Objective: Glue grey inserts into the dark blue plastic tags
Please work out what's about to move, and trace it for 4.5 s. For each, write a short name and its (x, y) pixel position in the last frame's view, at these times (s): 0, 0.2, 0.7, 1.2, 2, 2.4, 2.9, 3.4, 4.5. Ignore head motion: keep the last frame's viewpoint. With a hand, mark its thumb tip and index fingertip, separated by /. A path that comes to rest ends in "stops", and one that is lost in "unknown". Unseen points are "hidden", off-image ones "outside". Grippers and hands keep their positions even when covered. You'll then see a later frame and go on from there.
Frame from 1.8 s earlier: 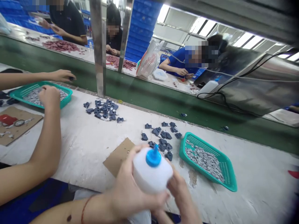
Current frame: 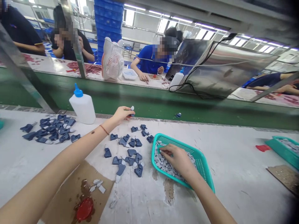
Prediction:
dark blue plastic tag: (132, 112) (118, 120) (49, 194) (44, 212) outside outside (55, 214) (107, 131) hidden
small grey insert: hidden (158, 144) (82, 208) (71, 208) outside outside (58, 217) hidden hidden
left hand: (135, 111)/(134, 110) (120, 122)/(119, 119) (48, 191)/(53, 184) (42, 215)/(46, 207) outside/(46, 217) outside/(41, 218) (59, 212)/(60, 206) (107, 131)/(108, 127) (132, 107)/(132, 107)
right hand: (162, 150)/(159, 150) (159, 149)/(157, 147) (84, 206)/(82, 210) (77, 207)/(69, 218) outside (46, 215)/(52, 203) (59, 204)/(56, 196) (153, 151)/(149, 151) (165, 148)/(162, 147)

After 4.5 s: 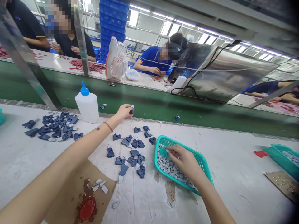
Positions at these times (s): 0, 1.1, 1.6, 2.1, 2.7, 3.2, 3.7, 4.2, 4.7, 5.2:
dark blue plastic tag: (131, 111) outside outside outside outside outside outside outside (30, 219) (45, 151)
small grey insert: (166, 149) (74, 222) (75, 211) (76, 208) (64, 217) (66, 213) (60, 215) hidden hidden hidden
left hand: (136, 108)/(135, 108) (68, 219)/(66, 215) (42, 207)/(58, 193) (49, 214)/(55, 204) (59, 217)/(63, 209) (63, 213)/(67, 203) (61, 211)/(67, 201) (60, 210)/(67, 199) (61, 213)/(62, 204) (100, 141)/(102, 138)
right hand: (168, 150)/(165, 149) (77, 222)/outside (78, 208)/(77, 219) (72, 211)/(80, 210) (64, 218)/(66, 220) (66, 215)/(65, 210) outside/(64, 203) outside/(87, 186) outside/(73, 215) (171, 163)/(168, 159)

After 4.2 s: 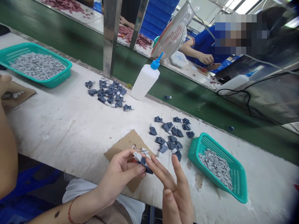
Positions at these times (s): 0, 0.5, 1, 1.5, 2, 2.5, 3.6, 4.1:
dark blue plastic tag: (144, 163) (149, 162) (190, 117) (187, 92) (182, 88) (182, 88) hidden hidden
dark blue plastic tag: hidden hidden hidden hidden hidden hidden (152, 111) (141, 146)
left hand: (148, 163)/(147, 157) (153, 166)/(151, 160) (167, 121)/(163, 119) (169, 93)/(167, 89) (160, 90)/(157, 85) (209, 113)/(206, 110) (162, 114)/(157, 113) (143, 144)/(144, 136)
right hand: (171, 187)/(175, 155) (171, 202)/(185, 173) (236, 165)/(224, 159) (217, 159)/(207, 156) (216, 159)/(211, 162) (214, 160)/(209, 159) (186, 182)/(181, 174) (184, 181)/(181, 179)

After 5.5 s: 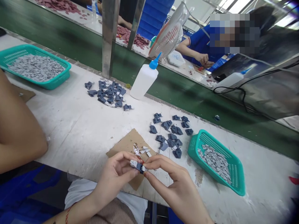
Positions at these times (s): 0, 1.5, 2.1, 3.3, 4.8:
dark blue plastic tag: (138, 166) (163, 130) (163, 89) hidden hidden
dark blue plastic tag: hidden hidden (209, 107) (192, 107) (143, 166)
small grey insert: hidden hidden hidden (199, 178) (189, 183)
left hand: (140, 169)/(137, 163) (165, 127)/(161, 121) (167, 88)/(165, 86) (190, 105)/(191, 106) (145, 162)/(145, 158)
right hand: (146, 170)/(145, 172) (214, 152)/(203, 150) (208, 143)/(202, 144) (208, 188)/(195, 176) (191, 185)/(188, 182)

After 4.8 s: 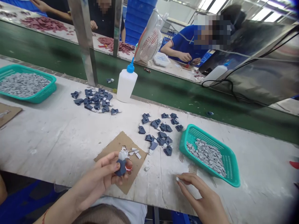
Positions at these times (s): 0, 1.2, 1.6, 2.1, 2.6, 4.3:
dark blue plastic tag: (121, 166) (109, 166) (118, 167) (118, 167) (121, 168) hidden
small grey insert: (178, 179) (124, 164) (122, 167) (121, 169) (125, 171) hidden
left hand: (123, 162)/(126, 158) (110, 166)/(112, 161) (119, 168)/(116, 164) (120, 169)/(118, 165) (123, 169)/(120, 166) (149, 88)/(146, 85)
right hand: (179, 181)/(178, 179) (127, 163)/(123, 168) (125, 167)/(122, 168) (123, 169)/(119, 172) (134, 159)/(124, 157) (196, 147)/(193, 147)

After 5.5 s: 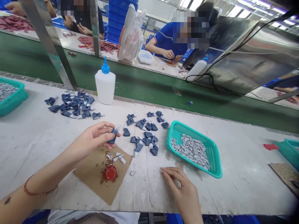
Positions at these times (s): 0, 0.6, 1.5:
dark blue plastic tag: (114, 136) (96, 160) (90, 174)
small grey insert: (162, 170) (160, 173) (107, 172)
left hand: (117, 132)/(116, 129) (94, 156)/(96, 152) (85, 172)/(88, 168)
right hand: (163, 172)/(161, 172) (162, 176)/(161, 173) (110, 172)/(106, 176)

